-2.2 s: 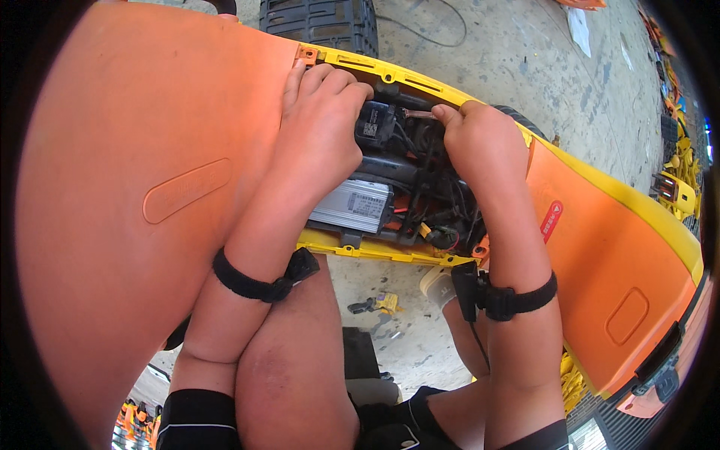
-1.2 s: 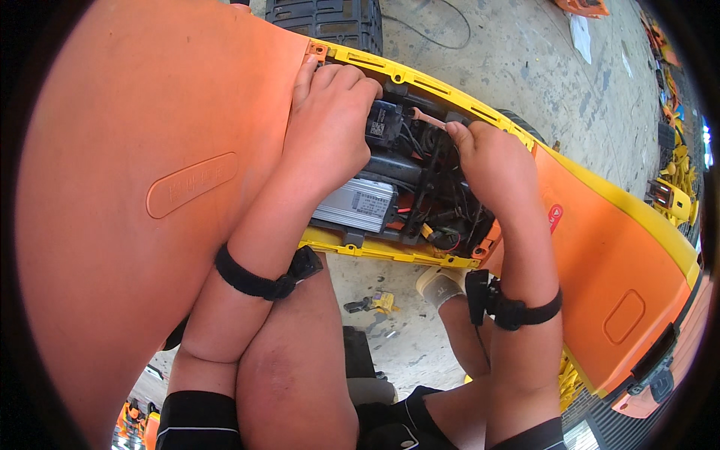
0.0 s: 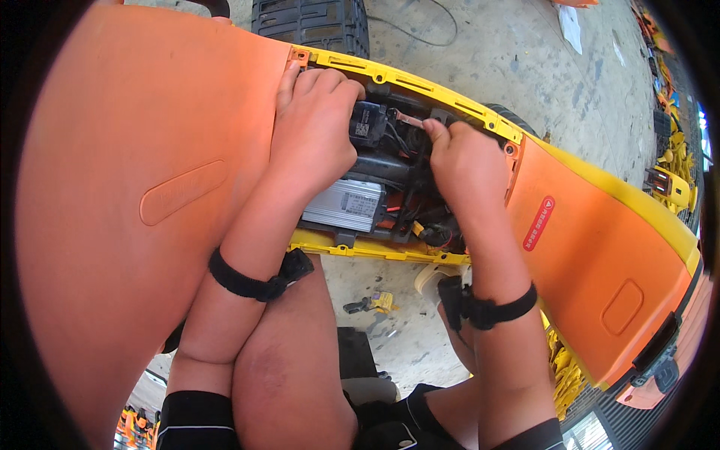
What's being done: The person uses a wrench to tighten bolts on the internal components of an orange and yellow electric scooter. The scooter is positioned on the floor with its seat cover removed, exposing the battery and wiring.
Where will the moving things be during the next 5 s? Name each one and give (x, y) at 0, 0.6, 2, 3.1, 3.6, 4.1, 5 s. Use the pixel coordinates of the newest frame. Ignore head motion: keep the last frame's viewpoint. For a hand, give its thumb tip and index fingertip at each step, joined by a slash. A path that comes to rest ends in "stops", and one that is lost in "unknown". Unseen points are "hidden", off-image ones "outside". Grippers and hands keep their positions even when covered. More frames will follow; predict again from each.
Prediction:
small silver open-end wrench: (421, 124) (416, 135) (424, 113) (419, 121) (418, 132) (420, 115) (429, 148)
right hand: (428, 122)/(448, 148) (425, 143)/(438, 169) (434, 107)/(453, 126) (431, 119)/(444, 142) (430, 135)/(440, 165) (429, 109)/(453, 132) (444, 155)/(452, 186)

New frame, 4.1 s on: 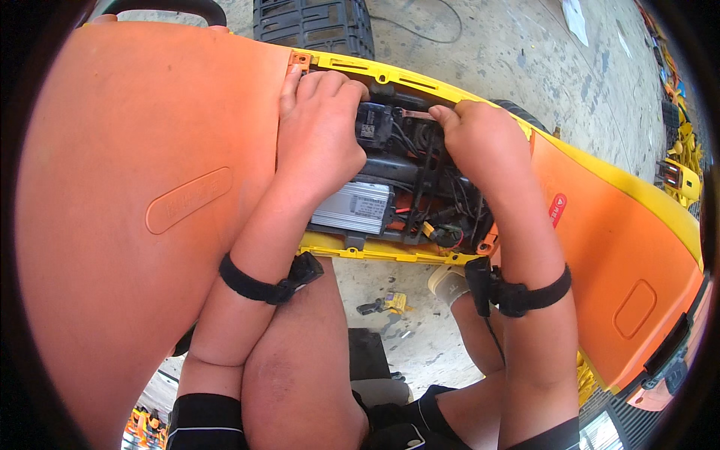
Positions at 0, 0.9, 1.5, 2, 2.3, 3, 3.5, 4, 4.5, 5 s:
small silver open-end wrench: (426, 115) (437, 149) (440, 116) (446, 118) (465, 153) (433, 182) (431, 174) (424, 167) (423, 155) (425, 155)
left hand: (342, 125)/(362, 98) (339, 126)/(364, 96) (338, 126)/(362, 98) (345, 125)/(362, 99) (339, 129)/(362, 101) (338, 141)/(361, 97) (339, 141)/(358, 96) (339, 143)/(357, 97) (342, 140)/(360, 97) (346, 137)/(363, 96)
right hand: (435, 108)/(461, 131) (452, 154)/(461, 186) (457, 110)/(463, 116) (463, 112)/(473, 119) (486, 160)/(491, 168) (453, 186)/(455, 193) (451, 180)/(454, 186) (444, 173)/(449, 181) (441, 152)/(449, 167) (443, 151)/(453, 172)

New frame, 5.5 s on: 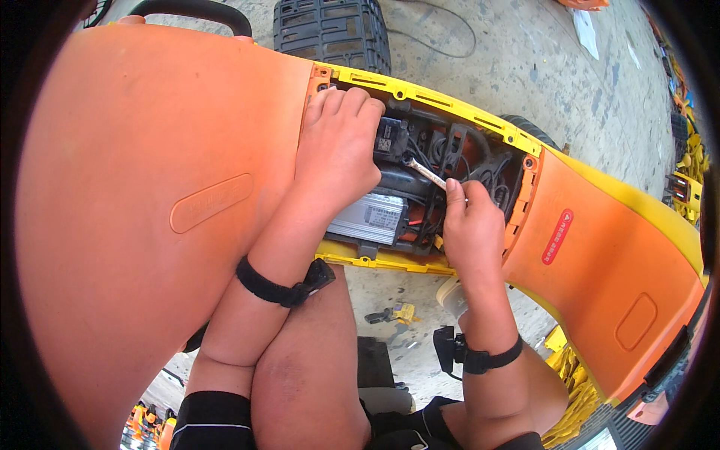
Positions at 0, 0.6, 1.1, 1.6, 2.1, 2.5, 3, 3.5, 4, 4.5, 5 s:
small silver open-end wrench: (433, 178) (428, 180) (425, 180) (442, 173) (443, 172) (436, 181) (441, 171) (440, 172) (440, 166) (437, 171) (447, 214)
right hand: (451, 182)/(456, 204) (443, 188)/(450, 212) (444, 189)/(447, 212) (462, 180)/(464, 174) (465, 183)/(464, 179) (453, 192)/(455, 200) (458, 179)/(465, 184) (459, 177)/(465, 184) (459, 174)/(470, 182) (453, 182)/(462, 190) (460, 235)/(466, 244)

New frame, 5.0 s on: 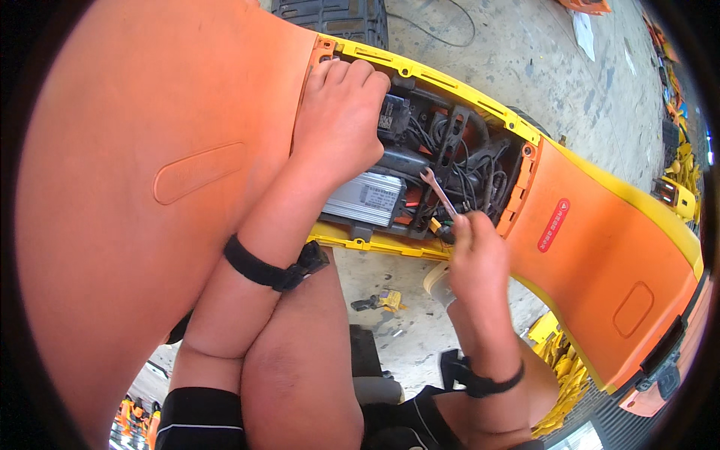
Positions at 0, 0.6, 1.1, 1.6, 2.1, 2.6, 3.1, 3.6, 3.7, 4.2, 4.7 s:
small silver open-end wrench: (443, 199) (503, 338) (498, 358) (518, 339) (490, 318) (497, 307) hidden hidden hidden hidden hidden
orange and yellow electric scooter: (407, 165) (407, 165) (407, 165) (407, 165) (407, 165) (407, 165) (407, 165) (493, 309) (495, 309) (520, 422) (516, 323)
left hand: (358, 116)/(383, 88) (348, 130)/(370, 87) (334, 129)/(355, 81) (323, 125)/(340, 81) (277, 138)/(244, 117) unknown
right hand: (457, 220)/(461, 230) (525, 353)/(523, 355) (513, 371)/(520, 367) (525, 354)/(533, 353) (498, 331)/(491, 325) (497, 329)/(485, 314) (496, 319)/(487, 300) (465, 331)/(460, 308) (459, 336)/(455, 312) (447, 352)/(445, 328) (431, 346)/(420, 327)

